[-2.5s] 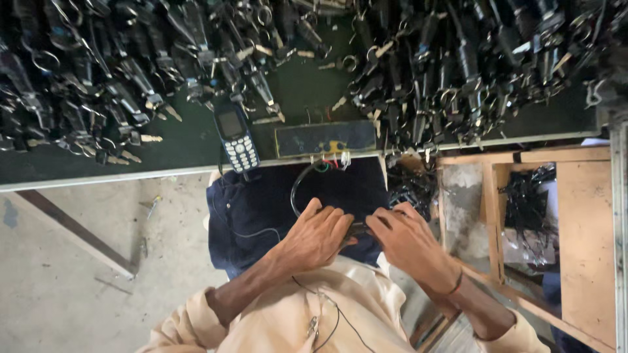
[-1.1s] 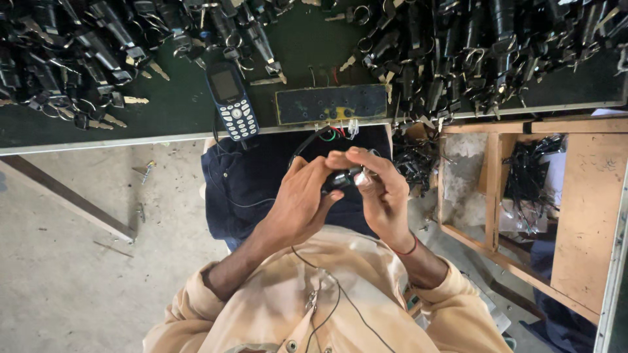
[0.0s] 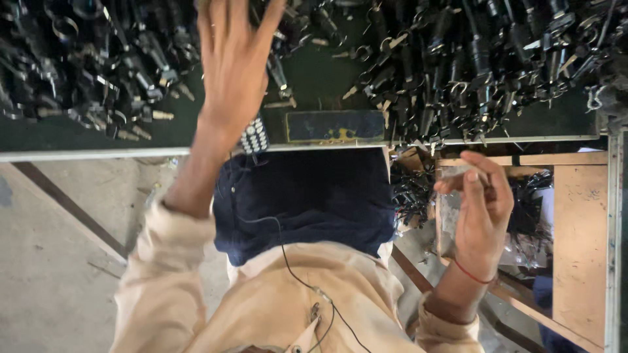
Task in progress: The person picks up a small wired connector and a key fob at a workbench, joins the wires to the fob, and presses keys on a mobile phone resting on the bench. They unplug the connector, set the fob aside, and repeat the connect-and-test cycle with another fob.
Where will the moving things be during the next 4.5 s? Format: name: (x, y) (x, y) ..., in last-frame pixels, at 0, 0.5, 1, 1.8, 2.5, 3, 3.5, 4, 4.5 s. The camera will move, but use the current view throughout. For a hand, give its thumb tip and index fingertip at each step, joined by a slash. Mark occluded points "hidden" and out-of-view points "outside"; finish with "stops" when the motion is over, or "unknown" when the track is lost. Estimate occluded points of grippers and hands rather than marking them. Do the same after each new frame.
black ignition lock with cable and keys: hidden hidden (344, 22) (379, 166) (378, 172) hidden hidden hidden hidden
black ignition lock with coloured wires and white connector: hidden hidden hidden hidden hidden hidden hidden (395, 177) (356, 134)
left hand: (258, 42)/outside (278, 74)/(298, 27) (305, 35)/(324, 12) (363, 173)/(378, 144) (358, 162)/(375, 140) (193, 33)/outside (345, 202)/(359, 188) (358, 118)/(360, 91) (359, 128)/(372, 138)
right hand: (473, 169)/(466, 153) (409, 147)/(399, 143) (453, 146)/(444, 140) (403, 173)/(404, 157) (389, 178)/(384, 170) (414, 159)/(414, 154) (570, 15)/(573, 11) (384, 164)/(398, 155) (398, 130)/(389, 117)

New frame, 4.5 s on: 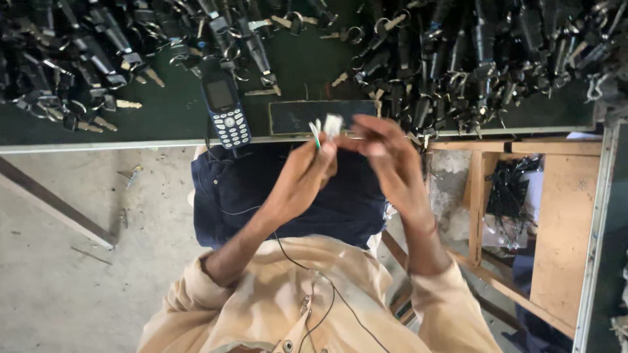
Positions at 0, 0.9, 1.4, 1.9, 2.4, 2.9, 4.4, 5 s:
black ignition lock with coloured wires and white connector: (326, 152) (333, 186) (334, 189) (336, 193) (339, 190) (334, 187) (340, 190) (335, 196)
left hand: (330, 146)/(345, 155) (340, 184)/(345, 183) (339, 182)/(341, 178) (337, 184)/(341, 180) (341, 182)/(344, 181) (339, 177)/(343, 171) (339, 182)/(342, 179) (333, 189)/(334, 185)
right hand: (373, 150)/(363, 135) (352, 169)/(340, 161) (347, 168)/(347, 169) (343, 183)/(344, 181) (357, 173)/(357, 179) (353, 180)/(355, 172) (356, 172)/(349, 168) (342, 176)/(339, 180)

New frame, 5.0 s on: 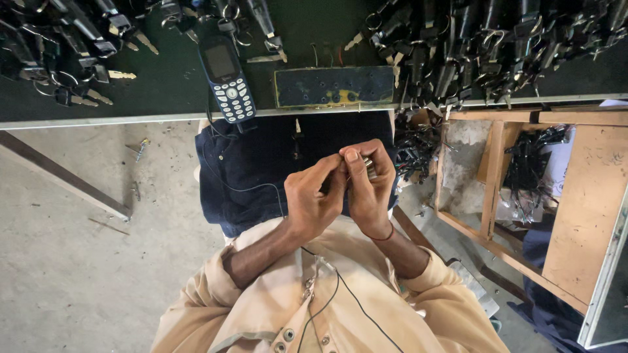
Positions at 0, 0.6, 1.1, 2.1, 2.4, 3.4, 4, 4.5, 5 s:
black ignition lock with coloured wires and white connector: (344, 175) (345, 176) (340, 177) (344, 175) (337, 174) (345, 169) (341, 158) (341, 153) (337, 157)
left hand: (342, 167)/(344, 163) (341, 167)/(344, 161) (341, 158)/(343, 153) (354, 160)/(352, 151) (343, 144)/(344, 149) (352, 149)/(352, 150) (338, 122)/(341, 129) (348, 112)/(350, 120) (329, 110)/(329, 125)
right hand: (352, 153)/(348, 157) (354, 153)/(350, 154) (386, 155)/(358, 148) (364, 143)/(354, 137) (375, 137)/(370, 119) (362, 136)/(359, 133) (379, 128)/(368, 137) (361, 115)/(358, 133) (349, 114)/(346, 122)

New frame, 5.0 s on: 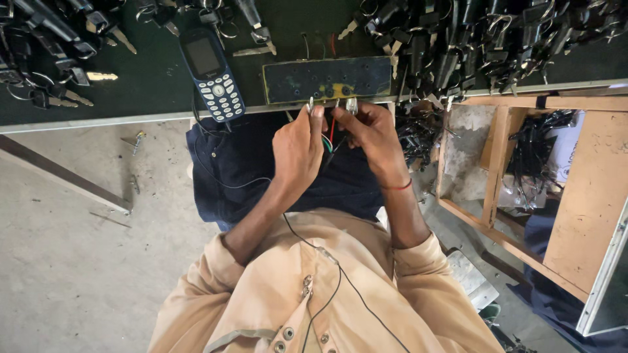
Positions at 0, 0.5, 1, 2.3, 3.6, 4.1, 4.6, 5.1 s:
black ignition lock with coloured wires and white connector: (329, 159) (334, 161) (329, 158) (317, 161) (359, 169) (360, 178) (365, 174) (355, 172)
pair of black-headed keys on a ring: hidden hidden hidden hidden hidden (433, 161) (443, 167) (415, 173)
left hand: (318, 111)/(319, 125) (327, 115)/(321, 139) (333, 105)/(322, 126) (323, 94)/(322, 116) (364, 183)/(360, 165) (362, 191)/(367, 169) (365, 187)/(367, 163) (355, 187)/(361, 162)
right hand: (340, 113)/(337, 121) (340, 111)/(337, 121) (342, 110)/(336, 116) (291, 145)/(279, 130) (480, 167)/(483, 153) (427, 157)/(443, 148) (428, 159)/(449, 154) (404, 161)/(414, 164)

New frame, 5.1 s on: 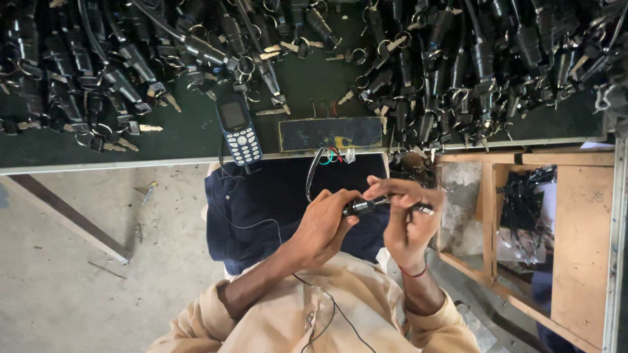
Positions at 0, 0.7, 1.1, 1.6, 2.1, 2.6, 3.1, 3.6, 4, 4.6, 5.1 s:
black ignition lock with coloured wires and white connector: (355, 207) (353, 201) (353, 199) (365, 235) hidden hidden hidden hidden hidden hidden hidden
pair of black-headed keys on a ring: (407, 203) (397, 206) (392, 193) (596, 210) hidden hidden hidden hidden hidden hidden hidden
black ignition lock with long cable and white connector: hidden hidden hidden hidden hidden hidden hidden hidden (537, 144) (484, 163) (403, 200)
left hand: (355, 221)/(360, 198) (354, 215)/(352, 196) (354, 211)/(352, 189) (376, 252)/(378, 235) (272, 154)/(270, 124) (347, 239)/(359, 224) (348, 244)/(356, 233) (348, 240)/(356, 229) (244, 168)/(246, 145) (249, 137)/(218, 115) (298, 164)/(297, 129)
right hand: (397, 193)/(405, 195) (385, 189)/(398, 189) (376, 185)/(382, 182) (568, 196)/(583, 180) (457, 171)/(455, 165) (482, 62)/(505, 47) unknown

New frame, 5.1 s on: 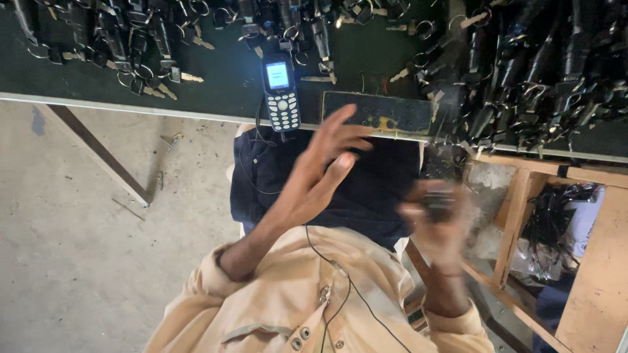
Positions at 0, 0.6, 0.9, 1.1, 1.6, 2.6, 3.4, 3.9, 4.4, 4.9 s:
black ignition lock with long cable and white connector: (439, 204) (371, 182) (350, 189) (378, 179) (381, 176) (377, 177) stops
left hand: (344, 153)/(348, 115) (377, 159)/(395, 153) (344, 157)/(353, 140) (303, 127)/(270, 88) (299, 127)/(268, 90) (297, 136)/(271, 91) (294, 140)/(283, 109) (291, 142)/(281, 112) (288, 136)/(273, 104) (289, 138)/(275, 108)
right hand: (399, 205)/(420, 183) (346, 200)/(347, 175) (336, 194)/(331, 183) (364, 181)/(360, 181) (372, 176)/(368, 174) (365, 178)/(362, 175) stops

